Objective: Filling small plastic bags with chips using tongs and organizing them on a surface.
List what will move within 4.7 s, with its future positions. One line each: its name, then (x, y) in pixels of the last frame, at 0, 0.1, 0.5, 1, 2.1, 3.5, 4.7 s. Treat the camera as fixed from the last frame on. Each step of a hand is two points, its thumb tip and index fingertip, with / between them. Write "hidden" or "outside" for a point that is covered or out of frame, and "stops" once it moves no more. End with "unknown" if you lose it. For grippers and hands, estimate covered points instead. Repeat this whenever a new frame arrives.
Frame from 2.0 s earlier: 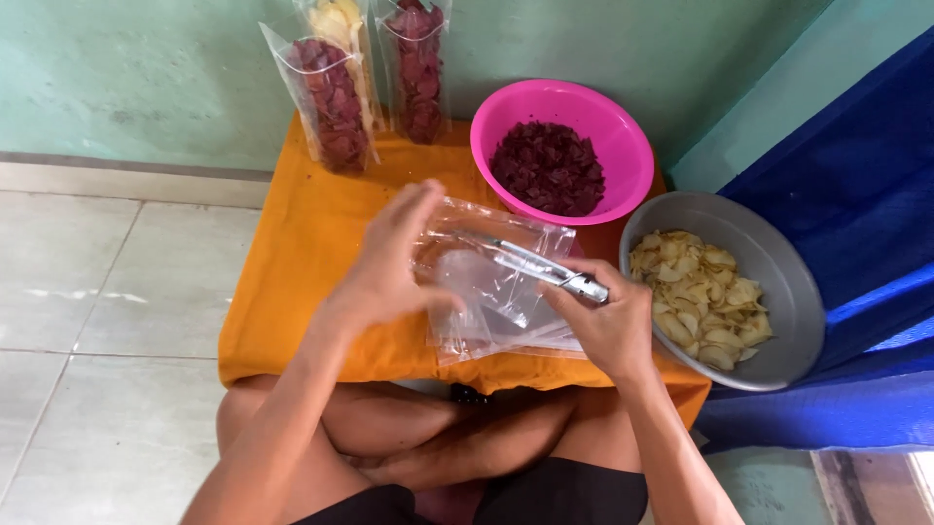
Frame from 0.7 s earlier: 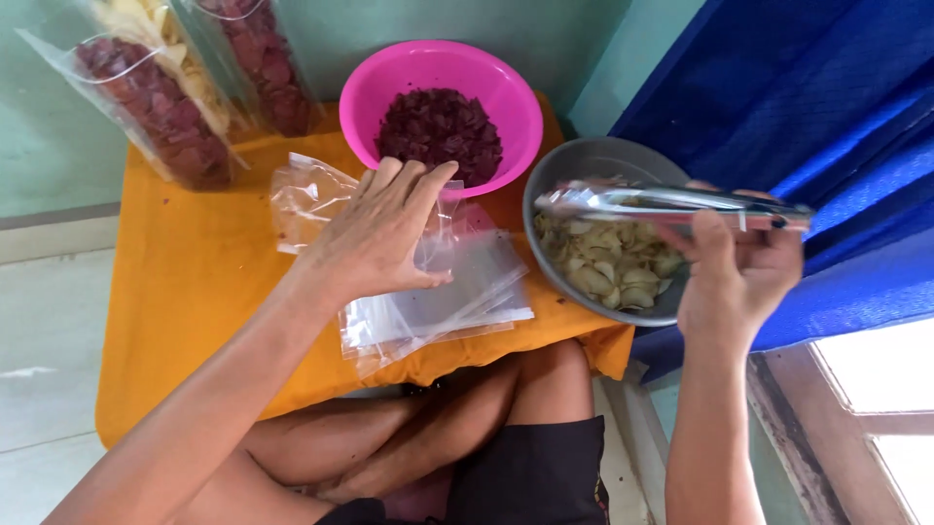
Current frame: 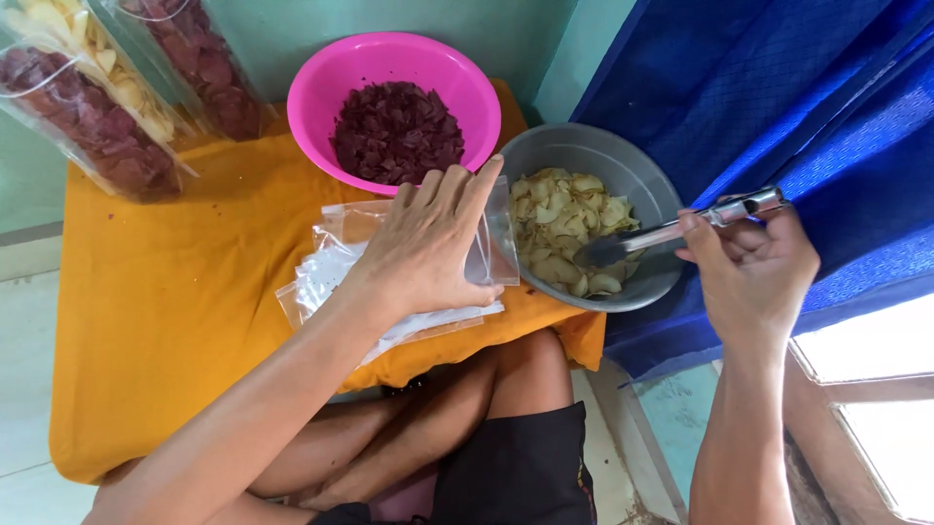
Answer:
metal tongs: (679, 229) (672, 227) (670, 186) (649, 181) (611, 213) (629, 170) (651, 171)
clear plastic zip bag: (420, 241) (417, 239) (386, 239) (373, 235) (393, 239) (408, 233) (412, 222)
left hand: (494, 298)/(488, 154) (493, 299)/(488, 156) (475, 290)/(447, 148) (456, 273)/(443, 154) (479, 287)/(467, 162) (492, 250)/(470, 142) (494, 245)/(483, 139)
right hand: (690, 217)/(725, 206) (686, 214)/(718, 204) (723, 170)/(742, 155) (665, 175)/(698, 160) (617, 213)/(656, 202) (635, 167)/(676, 156) (646, 175)/(685, 156)

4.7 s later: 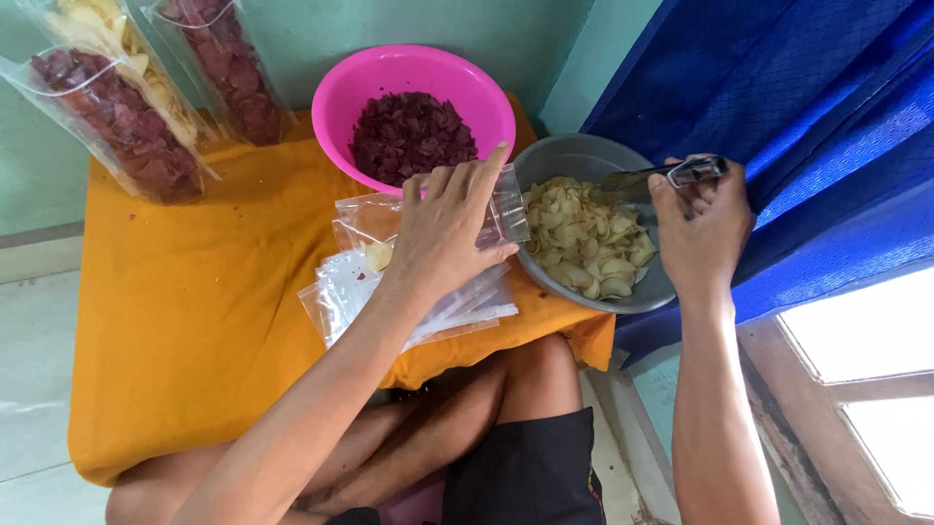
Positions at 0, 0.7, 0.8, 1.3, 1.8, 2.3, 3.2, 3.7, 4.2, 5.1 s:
metal tongs: (661, 178) (666, 179) (659, 180) (690, 172) (662, 180) (692, 170) (688, 181) (709, 169) (663, 173) (715, 176)
clear plastic zip bag: (432, 223) (432, 224) (432, 225) (430, 225) (428, 225) (427, 227) (430, 228) (431, 228) (430, 228) (453, 212)
left hand: (509, 247)/(503, 144) (511, 254)/(502, 146) (511, 254)/(502, 147) (509, 253)/(499, 150) (506, 253)/(497, 149) (507, 254)/(491, 148) (517, 258)/(510, 151) (519, 257)/(510, 150) (520, 254)/(503, 144) (550, 216)/(513, 125)
right hand: (657, 181)/(694, 163) (667, 186)/(701, 165) (657, 187)/(684, 166) (700, 171)/(732, 160) (664, 191)/(682, 168) (740, 160)/(750, 151) (702, 183)/(733, 164) (745, 156)/(770, 151) (695, 164)/(719, 160) (722, 176)/(760, 168)

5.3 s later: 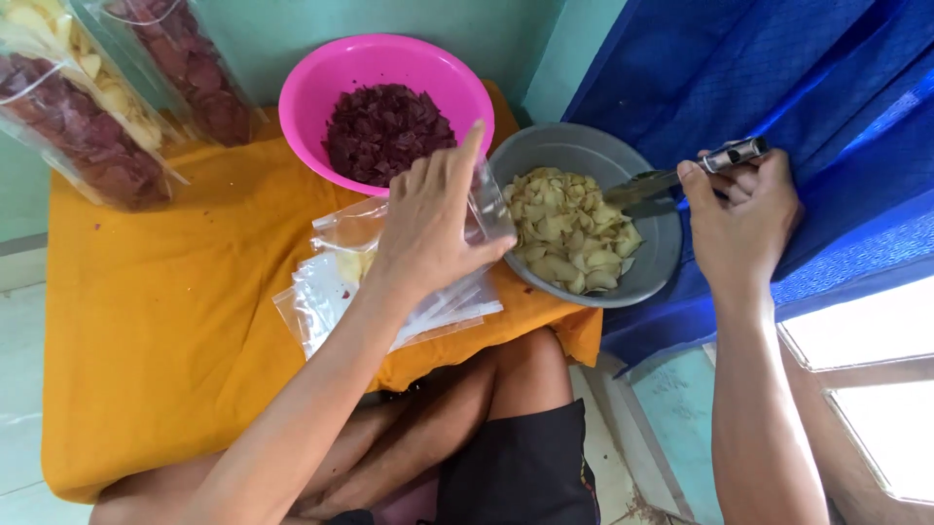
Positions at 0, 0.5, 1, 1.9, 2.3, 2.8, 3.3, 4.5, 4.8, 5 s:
metal tongs: (682, 175) (703, 157) (646, 155) (724, 160) (664, 159) (683, 183) (686, 162) (704, 161) (662, 164) (691, 169)
clear plastic zip bag: (417, 223) (420, 221) (423, 223) (435, 218) stops
left hand: (512, 245)/(478, 121) (514, 250)/(480, 121) (520, 249)/(475, 121) (527, 253)/(487, 126) (532, 252)/(489, 129) (530, 249)/(490, 126) (532, 253)/(489, 132) (530, 253)/(494, 137) (542, 253)/(491, 133) (530, 251)/(488, 131)
right hand: (689, 171)/(722, 169) (743, 143)/(763, 141) (676, 156)/(712, 150) (761, 141)/(791, 143) (711, 151)/(731, 143) (684, 178)/(716, 172) (734, 149)/(752, 141) (745, 150)/(772, 145) (707, 155)/(733, 151) (698, 163)/(737, 152)

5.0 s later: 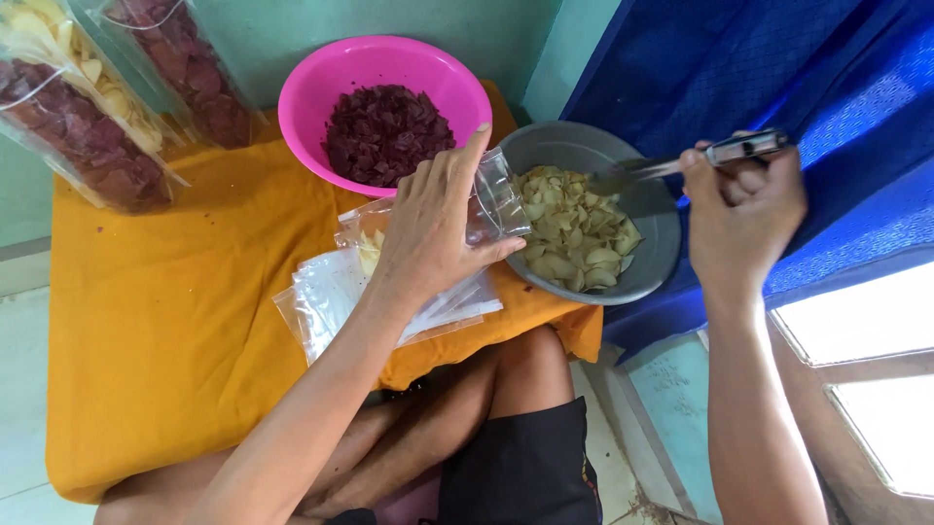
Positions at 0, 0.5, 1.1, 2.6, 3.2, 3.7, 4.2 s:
metal tongs: (686, 163) (685, 166) (669, 151) (668, 186) (682, 179) (673, 161) (658, 184)
right hand: (692, 157)/(732, 146) (697, 157)/(733, 155) (713, 139)/(739, 131) (691, 173)/(720, 163) (712, 165)/(735, 158) (703, 145)/(734, 137) (680, 170)/(705, 163)

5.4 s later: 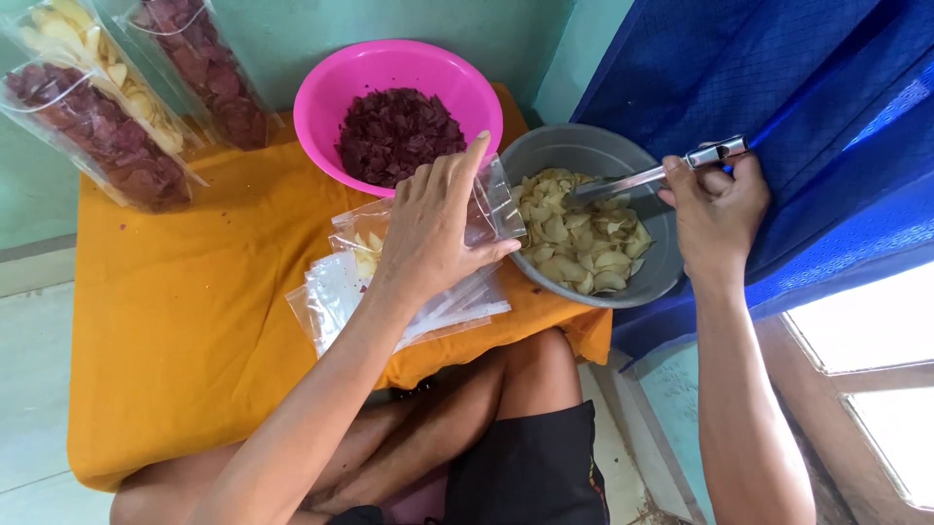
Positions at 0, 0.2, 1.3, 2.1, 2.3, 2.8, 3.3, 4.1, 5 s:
metal tongs: (657, 172) (662, 171) (715, 209) (679, 173) (697, 189) (714, 188) (688, 182) (712, 169) (598, 227)
clear plastic zip bag: (429, 217) (428, 217) (432, 218) (433, 218) (436, 218) (432, 218) (434, 220) (434, 221) (423, 187)
left hand: (517, 248)/(484, 137) (516, 250)/(483, 137) (519, 250)/(487, 134) (519, 251)/(486, 140) (517, 250)/(489, 139) (518, 250)/(485, 137) (520, 251)/(491, 138) (521, 254)/(489, 141) (501, 187)/(418, 91)
right hand: (671, 164)/(701, 156) (681, 162)/(711, 150) (729, 192)/(756, 178) (699, 167)/(732, 134) (709, 181)/(732, 148) (734, 168)/(760, 159) (701, 174)/(733, 155) (748, 148)/(772, 134) (599, 251)/(627, 209)

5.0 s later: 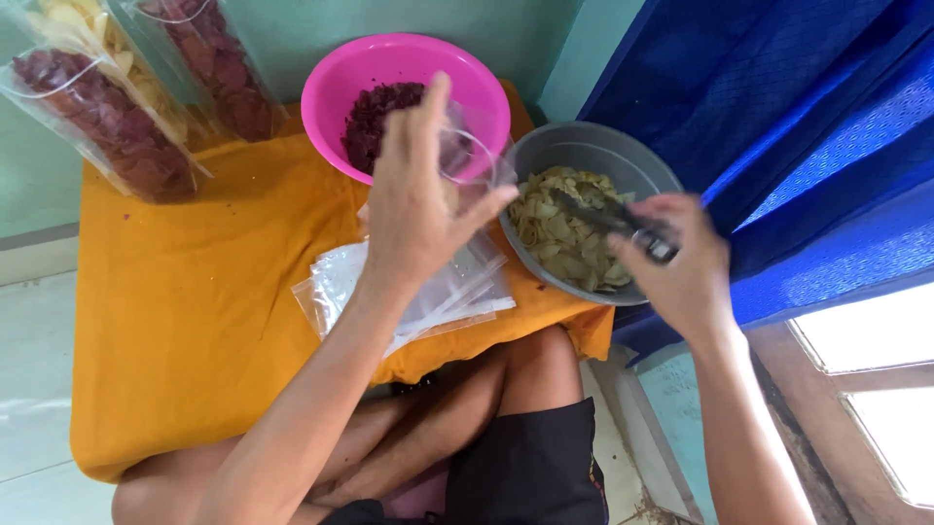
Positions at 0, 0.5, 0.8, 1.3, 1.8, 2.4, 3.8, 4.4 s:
metal tongs: (613, 222) (585, 227) stops
clear plastic zip bag: (445, 175) (382, 142) (331, 145) (251, 145) (241, 142) (273, 125) (263, 153) (249, 147)
left hand: (522, 177)/(445, 79) (454, 138)/(331, 39) (257, 174)/(240, 122) (237, 203)/(247, 193) (219, 198)/(227, 188) (226, 207)/(234, 207) (235, 209)/(236, 198) (237, 210)/(231, 187)
right hand: (615, 246)/(645, 204) (445, 256)/(467, 217) (383, 191)/(378, 190) (297, 186)/(303, 191) (303, 188)/(304, 190) (309, 192)/(308, 194) (325, 191)/(321, 185) (312, 188)/(306, 188)

